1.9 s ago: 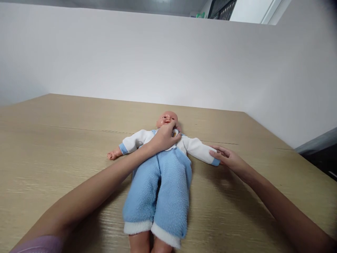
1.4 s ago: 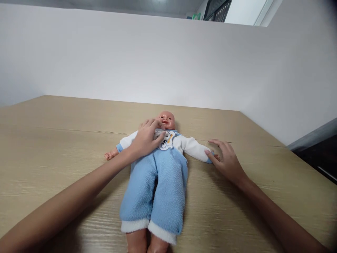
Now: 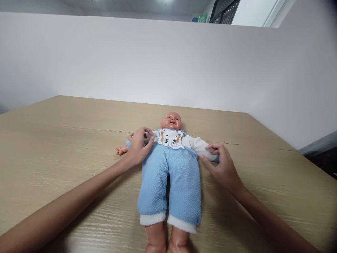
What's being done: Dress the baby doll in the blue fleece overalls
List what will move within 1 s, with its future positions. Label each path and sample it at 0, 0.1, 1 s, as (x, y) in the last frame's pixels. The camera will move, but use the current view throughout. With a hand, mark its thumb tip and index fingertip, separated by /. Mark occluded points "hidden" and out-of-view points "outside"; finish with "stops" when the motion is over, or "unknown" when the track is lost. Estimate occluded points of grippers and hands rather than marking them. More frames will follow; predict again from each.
left hand: (154, 137)/(153, 136) (160, 136)/(159, 134) (195, 141)/(195, 135)
right hand: (201, 155)/(207, 149) (205, 155)/(210, 148) (201, 165)/(203, 146)

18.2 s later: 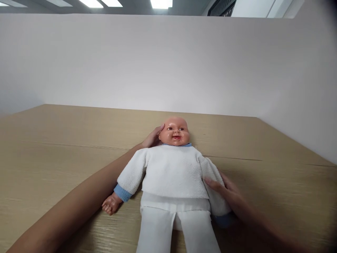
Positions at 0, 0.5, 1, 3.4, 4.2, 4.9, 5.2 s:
baby doll in white outfit: (174, 195) (175, 192) (174, 190) outside stops
right hand: (204, 174)/(200, 165) (208, 175)/(207, 168) (207, 174)/(206, 169) unknown

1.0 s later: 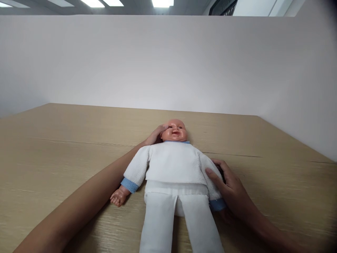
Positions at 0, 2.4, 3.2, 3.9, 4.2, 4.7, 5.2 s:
baby doll in white outfit: (176, 183) (171, 225) stops

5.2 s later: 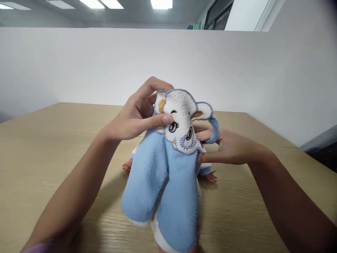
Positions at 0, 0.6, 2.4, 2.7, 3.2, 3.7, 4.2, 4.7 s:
blue fleece overalls: (168, 167) (179, 180) (196, 151) (198, 200) (182, 236) (175, 192) (176, 232) (174, 219)
left hand: (174, 119)/(173, 98) (176, 144)/(183, 138) (169, 142)/(163, 157) (175, 222)/(179, 177) (159, 230)/(163, 223) (162, 194)/(161, 188) (156, 243)/(159, 220) (155, 224)/(157, 214)
right hand: (197, 161)/(191, 152) (191, 173)/(176, 150) (216, 162)/(185, 142) (191, 216)/(175, 167) (180, 224)/(174, 211) (175, 184)/(174, 185) (179, 220)/(177, 218) (169, 214)/(168, 210)

